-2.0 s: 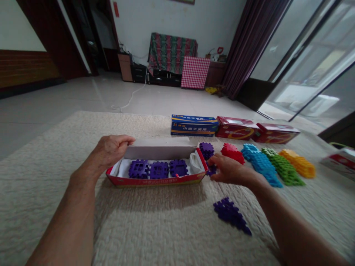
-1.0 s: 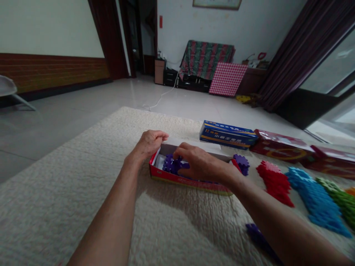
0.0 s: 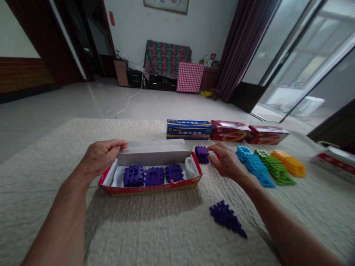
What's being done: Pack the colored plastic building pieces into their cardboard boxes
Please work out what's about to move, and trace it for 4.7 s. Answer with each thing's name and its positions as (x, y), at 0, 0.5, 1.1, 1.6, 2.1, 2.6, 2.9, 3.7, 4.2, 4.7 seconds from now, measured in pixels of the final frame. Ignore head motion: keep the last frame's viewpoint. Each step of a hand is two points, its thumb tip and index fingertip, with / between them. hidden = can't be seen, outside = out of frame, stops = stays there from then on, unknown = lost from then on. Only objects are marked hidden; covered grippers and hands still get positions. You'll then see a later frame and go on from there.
purple solid square piece: (201, 151) (201, 152) (201, 152) (202, 144) (157, 169) (154, 175) stops
purple square piece with round hole: hidden hidden hidden (199, 154) (199, 154) (199, 154) (199, 154) (201, 151) (174, 162) (174, 172)
right hand: (210, 155)/(206, 150) (203, 156)/(198, 150) (204, 156)/(202, 154) (203, 149)/(203, 146) (158, 175)/(158, 172) (155, 171)/(159, 168) (197, 148)/(197, 148) (205, 153)/(201, 150) (179, 171)/(175, 162) (180, 168)/(178, 161)

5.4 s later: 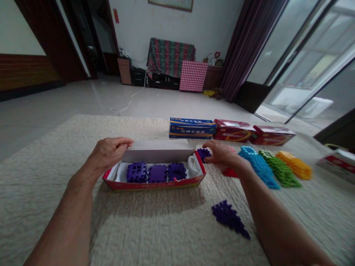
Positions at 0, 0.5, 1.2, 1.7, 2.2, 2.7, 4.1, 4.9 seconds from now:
red and lime-green cardboard box: (155, 173) (157, 173) (161, 173) (162, 172) (163, 173) (158, 172) stops
purple square window piece: (204, 153) (204, 153) (166, 153) (136, 165) (135, 170) stops
purple solid square piece: hidden hidden hidden (199, 158) (199, 158) (205, 155) (155, 173) (155, 173)
right hand: (207, 158)/(202, 149) (207, 157)/(201, 150) (166, 164)/(163, 151) (133, 174)/(133, 164) (192, 143)/(192, 143) (207, 159)/(201, 150) (163, 170)/(159, 159) (207, 161)/(199, 153)

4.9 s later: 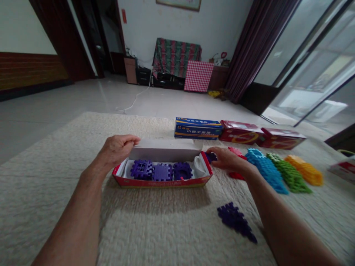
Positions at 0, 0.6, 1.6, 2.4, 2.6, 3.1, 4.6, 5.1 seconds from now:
purple solid square piece: (211, 157) (191, 156) (186, 170) stops
purple open-frame square piece: hidden hidden (210, 159) (211, 144) (200, 148) (147, 162) (142, 167) (142, 167)
right hand: (213, 162)/(205, 154) (194, 165)/(189, 151) (213, 158)/(209, 149) (211, 150)/(208, 140) (203, 156)/(198, 144) (149, 168)/(145, 159) (248, 236)/(233, 211) (242, 230)/(235, 222)

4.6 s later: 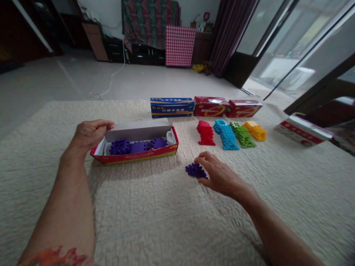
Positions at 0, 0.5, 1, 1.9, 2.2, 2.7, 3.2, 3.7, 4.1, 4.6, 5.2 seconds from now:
red and lime-green cardboard box: (137, 149) (142, 146) (143, 146) (145, 147) (146, 147) (144, 147) (140, 147) (143, 147) stops
purple cut-out building piece: (195, 170) (195, 169) (178, 182) (143, 143) (142, 145) stops
purple triangular piece: hidden hidden (197, 168) (197, 168) (197, 168) (197, 168) (197, 167) (199, 152) (160, 137) (156, 140) (144, 143)
right hand: (203, 179)/(195, 166) (200, 176)/(196, 173) (180, 187)/(172, 179) (144, 145)/(134, 142) (143, 146)/(133, 143) (188, 150)/(185, 145) (198, 169)/(191, 167) (195, 156)/(193, 149) (158, 140)/(153, 133) (156, 143)/(149, 138) (141, 147)/(134, 141)

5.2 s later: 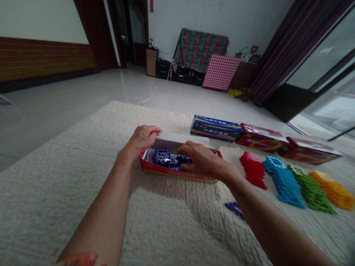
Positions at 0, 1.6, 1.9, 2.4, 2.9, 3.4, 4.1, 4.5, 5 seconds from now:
purple triangular piece: (235, 209) (197, 159) (189, 157) (191, 164) (191, 164) (191, 164) hidden hidden hidden
left hand: (155, 133)/(162, 133) (154, 133)/(163, 132) (155, 133)/(163, 133) (153, 130)/(162, 129) (152, 125)/(149, 122) (151, 129)/(152, 119) (153, 139)/(152, 133) (152, 139)/(152, 133) (150, 142)/(151, 139)
right hand: (184, 164)/(177, 155) (199, 164)/(195, 156) (188, 162)/(183, 154) (209, 143)/(209, 137) (218, 138)/(210, 139) (224, 142)/(222, 135) (235, 155)/(223, 145) (227, 156)/(219, 149) (231, 167)/(221, 151)

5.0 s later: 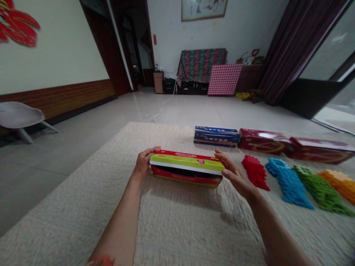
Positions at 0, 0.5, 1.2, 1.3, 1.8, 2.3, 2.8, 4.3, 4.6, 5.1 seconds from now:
red and lime-green cardboard box: (186, 168) (188, 167) (186, 168) (185, 167) (188, 168) (185, 167) (169, 141) (169, 133) stops
blue cardboard box: (217, 137) (217, 137) (217, 137) (217, 137) (217, 137) (217, 137) (217, 137) (217, 137) (218, 137) (213, 176)
left hand: (158, 153)/(159, 151) (156, 161)/(160, 148) (156, 160)/(157, 159) (157, 162)/(157, 160) (167, 168)/(169, 152) unknown
right hand: (221, 168)/(214, 156) (215, 168)/(212, 158) (216, 169)/(213, 164) (215, 171)/(212, 166) (228, 162)/(220, 161) (217, 189)/(215, 185) (189, 160)/(190, 148) (206, 142)/(204, 136) (209, 141)/(205, 140) (197, 180)/(190, 178)

